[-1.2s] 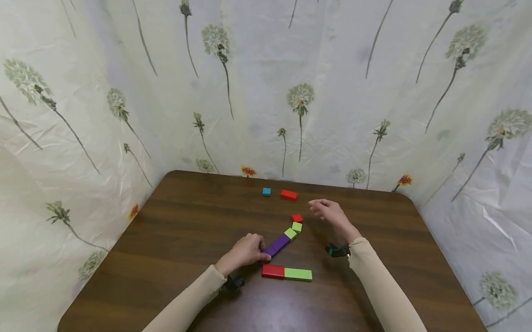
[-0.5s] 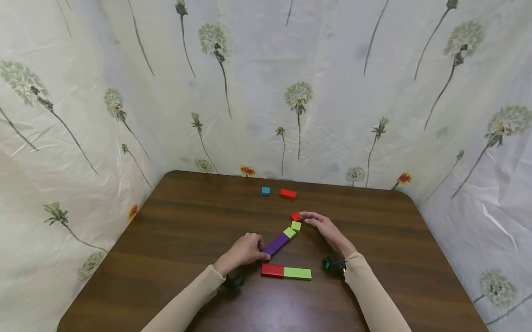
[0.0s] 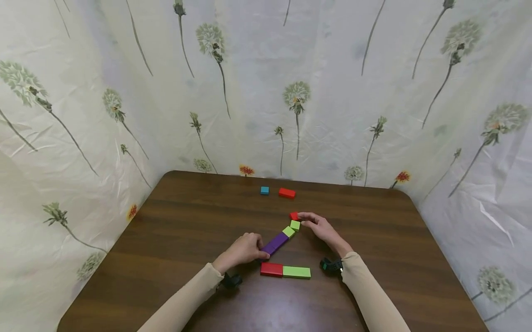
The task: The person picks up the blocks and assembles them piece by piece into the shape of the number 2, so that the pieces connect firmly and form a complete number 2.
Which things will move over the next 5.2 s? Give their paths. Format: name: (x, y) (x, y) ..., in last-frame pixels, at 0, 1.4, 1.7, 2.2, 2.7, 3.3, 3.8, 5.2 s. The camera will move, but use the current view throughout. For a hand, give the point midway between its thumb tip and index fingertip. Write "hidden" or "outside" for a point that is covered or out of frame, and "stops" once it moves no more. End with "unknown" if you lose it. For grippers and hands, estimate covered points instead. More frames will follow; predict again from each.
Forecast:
red rectangular block: (287, 193) (287, 193) (287, 193) (287, 194) (288, 192) (289, 193) (289, 200) (290, 208)
left hand: (276, 251) (287, 190) (291, 188) (293, 191) (294, 192) (296, 194) (295, 198) (296, 205)

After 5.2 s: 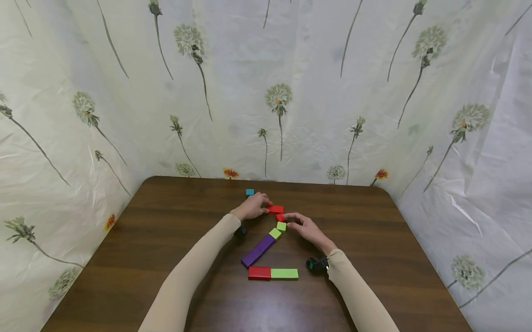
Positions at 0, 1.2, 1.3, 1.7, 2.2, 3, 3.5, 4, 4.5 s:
small blue block: (249, 192) (249, 192) (249, 192) (249, 192) (250, 193) (252, 195) (256, 201) (262, 208) (264, 209)
left hand: (281, 206) (278, 204) (275, 199) (261, 188) (261, 189) (263, 194) (267, 200) (271, 206) (273, 207)

